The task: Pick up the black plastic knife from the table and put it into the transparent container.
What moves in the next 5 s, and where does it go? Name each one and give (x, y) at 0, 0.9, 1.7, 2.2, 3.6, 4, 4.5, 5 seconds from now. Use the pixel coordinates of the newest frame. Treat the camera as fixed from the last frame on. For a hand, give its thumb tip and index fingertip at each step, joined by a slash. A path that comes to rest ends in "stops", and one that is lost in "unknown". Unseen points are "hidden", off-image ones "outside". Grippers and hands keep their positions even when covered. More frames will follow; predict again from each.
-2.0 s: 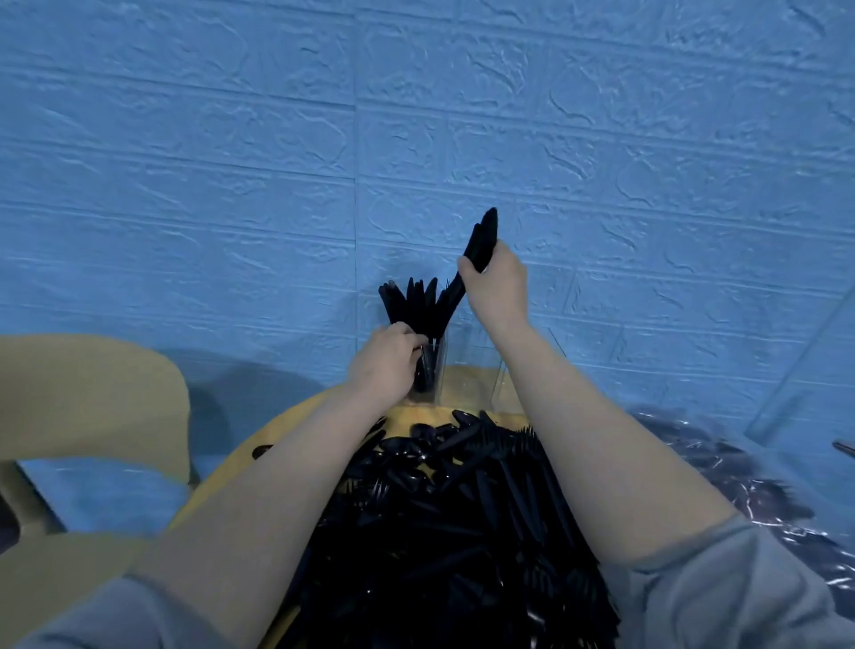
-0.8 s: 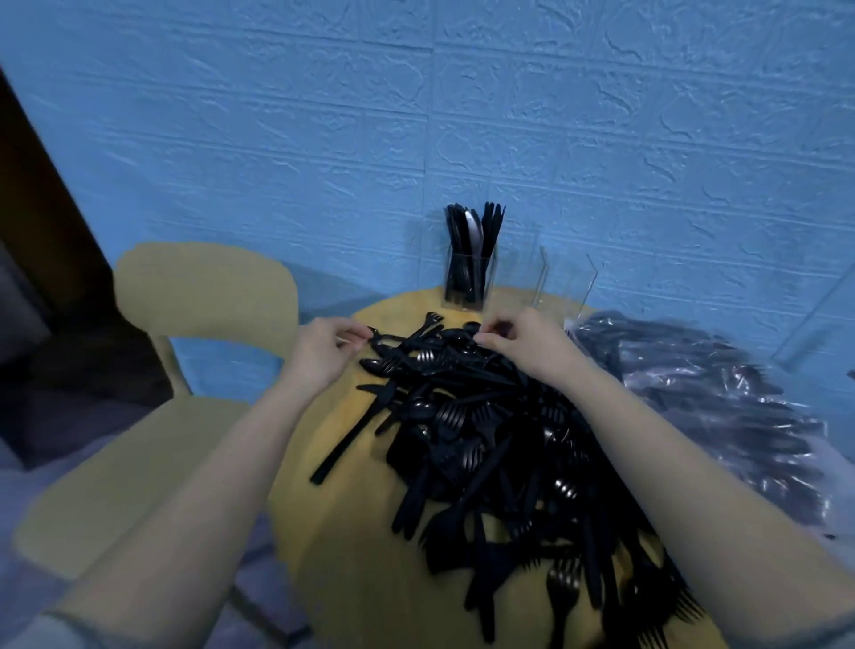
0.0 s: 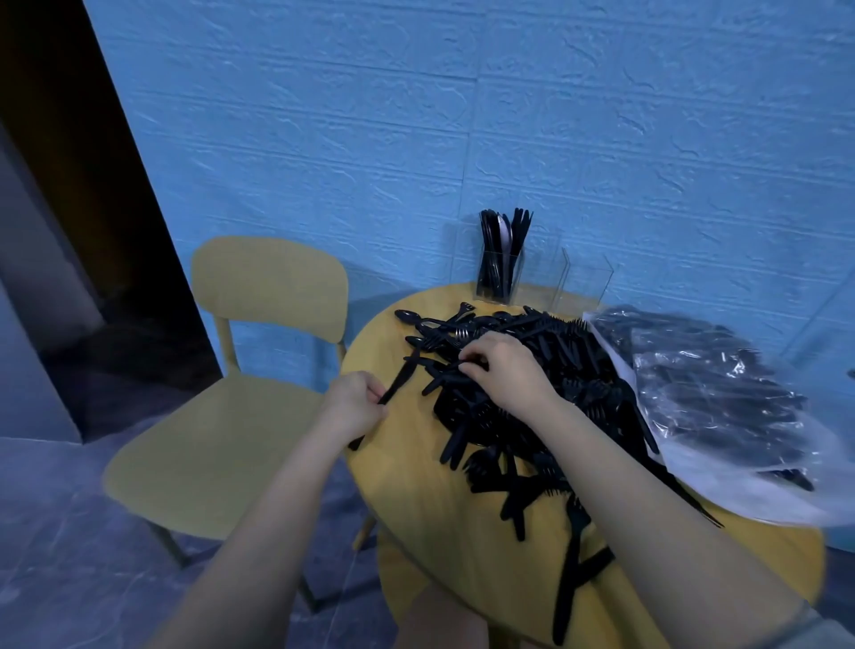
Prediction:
black plastic knife: (383, 400) (386, 396) (387, 389) (415, 360) (403, 432) (413, 430) (413, 425) (425, 423)
black plastic knife: hidden hidden hidden hidden (474, 404) (485, 396) (476, 365) (439, 414)
left hand: (382, 405)/(384, 395) (386, 397)/(381, 375) (390, 386)/(382, 371) (417, 365)/(419, 347) (406, 446)/(397, 417) (417, 442)/(409, 414) (418, 437)/(413, 413) (426, 437)/(431, 408)
right hand: (461, 362)/(459, 355) (411, 367)/(419, 357) (432, 298)/(436, 292) (463, 282)/(472, 279) (430, 422)/(440, 407) (444, 373)/(440, 376) (480, 314)/(477, 315) (452, 352)/(452, 352)

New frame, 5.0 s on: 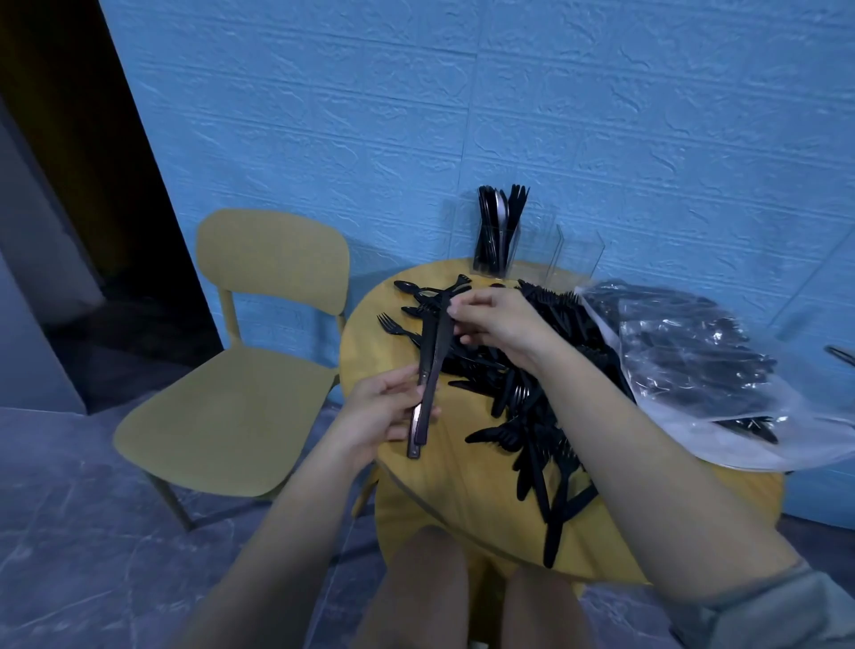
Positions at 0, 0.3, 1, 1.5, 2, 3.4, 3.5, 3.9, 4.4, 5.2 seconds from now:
black plastic knife: (422, 384) (418, 391) (398, 389) (399, 391) (401, 391) (409, 394) (410, 395) (411, 396) (420, 390) (453, 384)
black plastic knife: hidden hidden hidden hidden hidden (493, 396) (493, 395) (493, 394) (504, 339) (467, 375)
left hand: (424, 389)/(428, 364) (418, 389)/(433, 368) (399, 387)/(398, 364) (400, 388)/(396, 368) (401, 389)/(402, 369) (410, 392)/(408, 370) (410, 393)/(409, 371) (413, 393)/(414, 370) (423, 389)/(419, 365) (458, 383)/(461, 352)
right hand: (449, 311)/(448, 311) (441, 325)/(442, 325) (455, 356)/(460, 352) (461, 334)/(460, 339) (438, 344)/(450, 339) (465, 378)/(466, 372) (460, 387)/(461, 371) (458, 395)/(460, 380) (474, 329)/(475, 321) (482, 323)/(489, 321)

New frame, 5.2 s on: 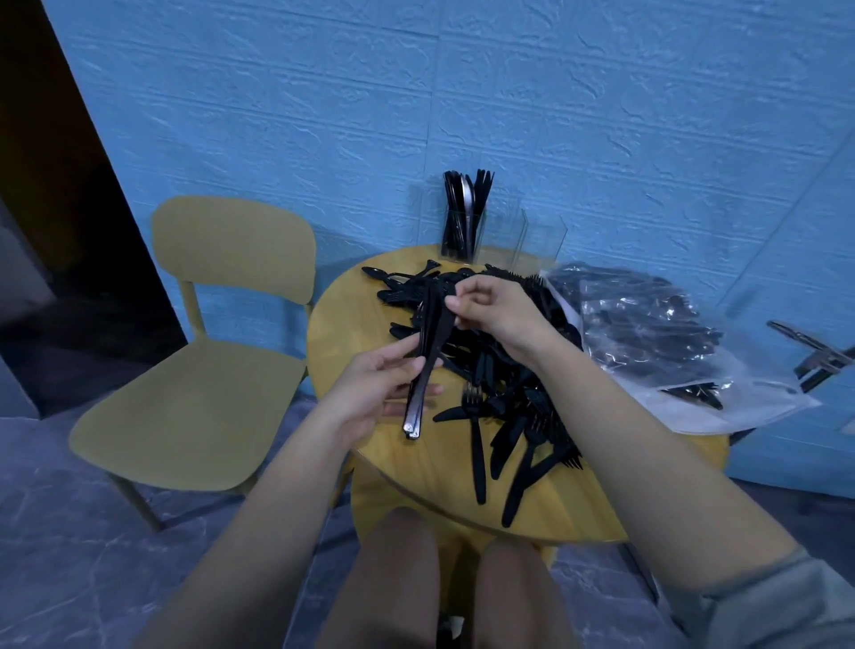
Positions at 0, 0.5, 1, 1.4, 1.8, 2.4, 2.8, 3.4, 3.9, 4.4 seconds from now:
black plastic knife: (419, 364) (437, 395) (403, 394) (400, 396) (402, 390) (429, 380) (465, 401) (461, 417) (425, 401) (429, 399)
black plastic knife: (433, 355) (446, 385) hidden hidden hidden hidden hidden hidden hidden hidden
black plastic knife: (478, 411) (478, 411) (476, 407) (472, 375) (475, 328) (453, 359) (474, 389) hidden hidden hidden
black plastic knife: (514, 431) (514, 431) (514, 431) (514, 431) (514, 431) (514, 431) (514, 431) (514, 431) (514, 431) (500, 420)
left hand: (424, 363)/(427, 333) (446, 394)/(453, 363) (410, 393)/(401, 365) (405, 395)/(398, 370) (410, 390)/(401, 363) (440, 378)/(440, 348) (476, 397)/(475, 366) (469, 418)/(462, 387) (433, 403)/(423, 373) (437, 401)/(424, 372)
right hand: (446, 304)/(453, 301) (451, 329)/(457, 330) (446, 412)/(446, 398) (438, 377)/(435, 365) (466, 292)/(477, 287) (464, 309)/(469, 311) (471, 333)/(485, 334) (530, 470)/(512, 445) (483, 388)/(477, 380) (483, 436)/(462, 417)

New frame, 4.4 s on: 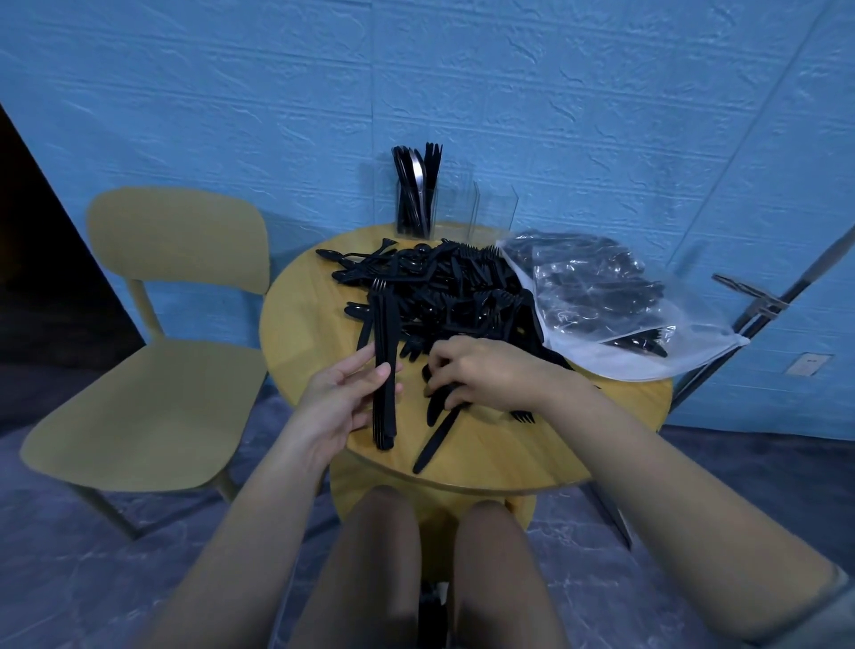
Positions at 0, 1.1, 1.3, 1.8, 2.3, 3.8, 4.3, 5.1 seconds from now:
black plastic knife: (385, 371) (379, 362) (392, 347) (437, 351) (460, 351) (391, 358) (383, 363) (386, 357)
black plastic knife: (449, 381) (480, 283) (474, 305) (452, 323) (476, 327) hidden hidden hidden
left hand: (392, 371)/(379, 345) (383, 359)/(373, 335) (397, 346)/(388, 315) (451, 347)/(435, 307) (467, 350)/(468, 317) (402, 357)/(392, 330) (390, 361)/(381, 334) (394, 353)/(383, 330)
right hand: (440, 402)/(421, 386) (489, 246)/(489, 246) (487, 257)/(496, 263) (457, 279)/(473, 289) (461, 294)/(466, 281) (541, 270)/(537, 276) (455, 356)/(444, 348) (430, 346)/(436, 319)

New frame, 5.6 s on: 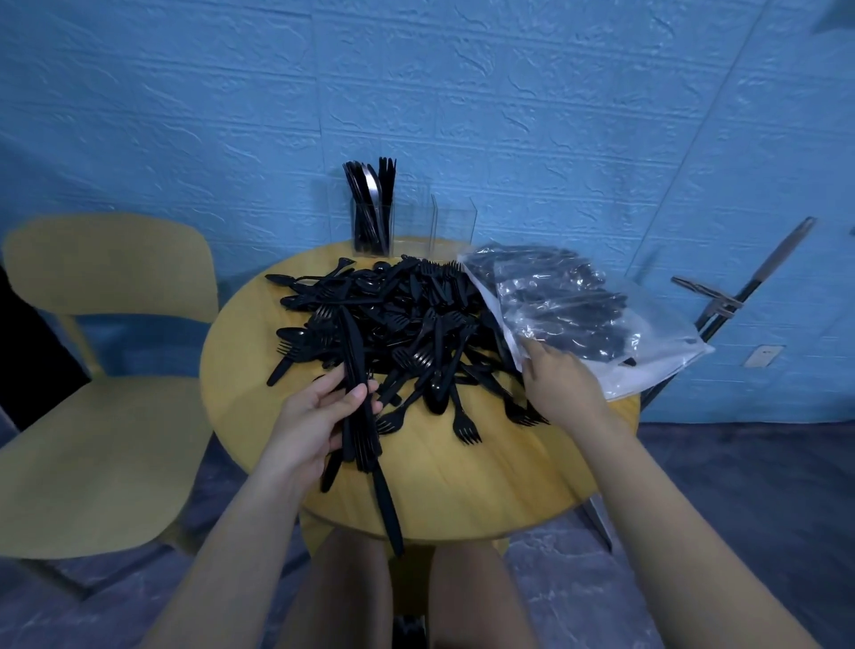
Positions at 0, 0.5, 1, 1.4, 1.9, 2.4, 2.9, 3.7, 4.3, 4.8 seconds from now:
black plastic knife: (358, 389) (400, 371) (410, 365) (402, 363) (399, 365) (406, 367) (405, 374) (419, 371) (397, 363) (397, 359)
black plastic knife: hidden hidden hidden hidden (487, 353) (512, 347) (546, 341) (444, 349) (420, 354) (406, 348)
left hand: (366, 387)/(357, 356) (408, 369)/(403, 336) (419, 364)/(413, 336) (410, 364)/(407, 334) (407, 364)/(399, 335) (413, 368)/(405, 338) (414, 378)/(409, 343) (430, 364)/(428, 338) (407, 361)/(401, 333) (403, 357)/(396, 330)
right hand: (531, 359)/(525, 340) (562, 367)/(546, 340) (476, 355)/(481, 331) (483, 355)/(477, 329) (487, 360)/(501, 354) (543, 351)/(547, 360) (594, 365)/(589, 375) (469, 393)/(470, 387) (438, 395)/(444, 417) (443, 389)/(435, 406)

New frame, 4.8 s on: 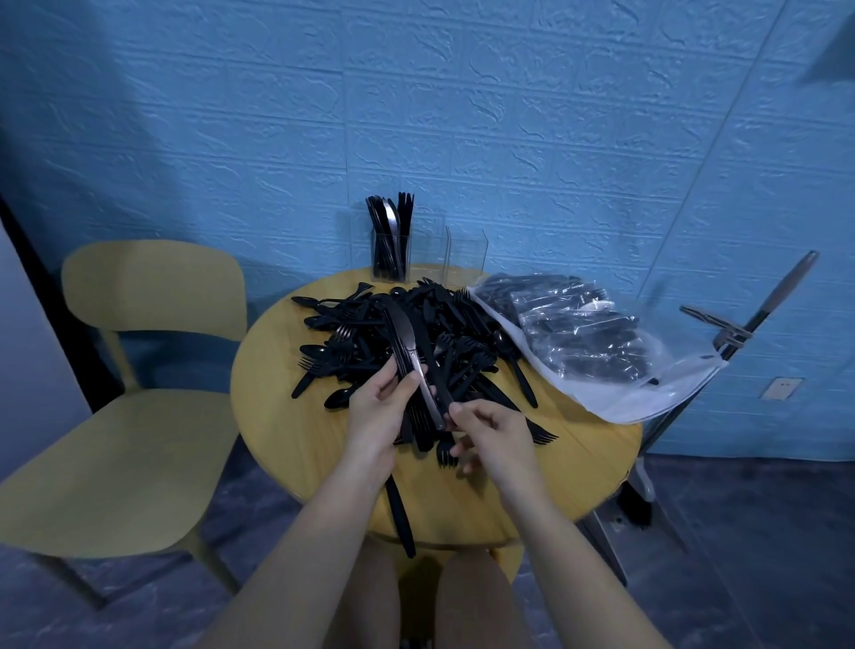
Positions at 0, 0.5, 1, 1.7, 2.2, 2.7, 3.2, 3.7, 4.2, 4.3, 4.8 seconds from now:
black plastic knife: (410, 375) (413, 367) (398, 343) (351, 294) (339, 291) (342, 291) (348, 292) (349, 293) (335, 290) (335, 289) (371, 266)
black plastic knife: (418, 364) (422, 358) (404, 338) hidden hidden hidden hidden hidden hidden hidden hidden
left hand: (416, 373)/(410, 348) (415, 365)/(409, 339) (408, 346)/(403, 320) (357, 290)/(356, 277) (348, 291)/(346, 276) (351, 290)/(347, 276) (357, 292)/(355, 279) (357, 291)/(355, 279) (343, 290)/(341, 275) (343, 290)/(341, 274) (377, 272)/(375, 254)
right hand: (451, 403)/(444, 418) (436, 393)/(443, 421) (409, 364)/(413, 386) (427, 291)/(426, 295) (388, 295)/(403, 289) (424, 282)/(435, 271) (418, 289)/(421, 288) (416, 313)/(432, 310) (426, 281)/(428, 288) (429, 275)/(432, 279) (404, 242)/(411, 260)

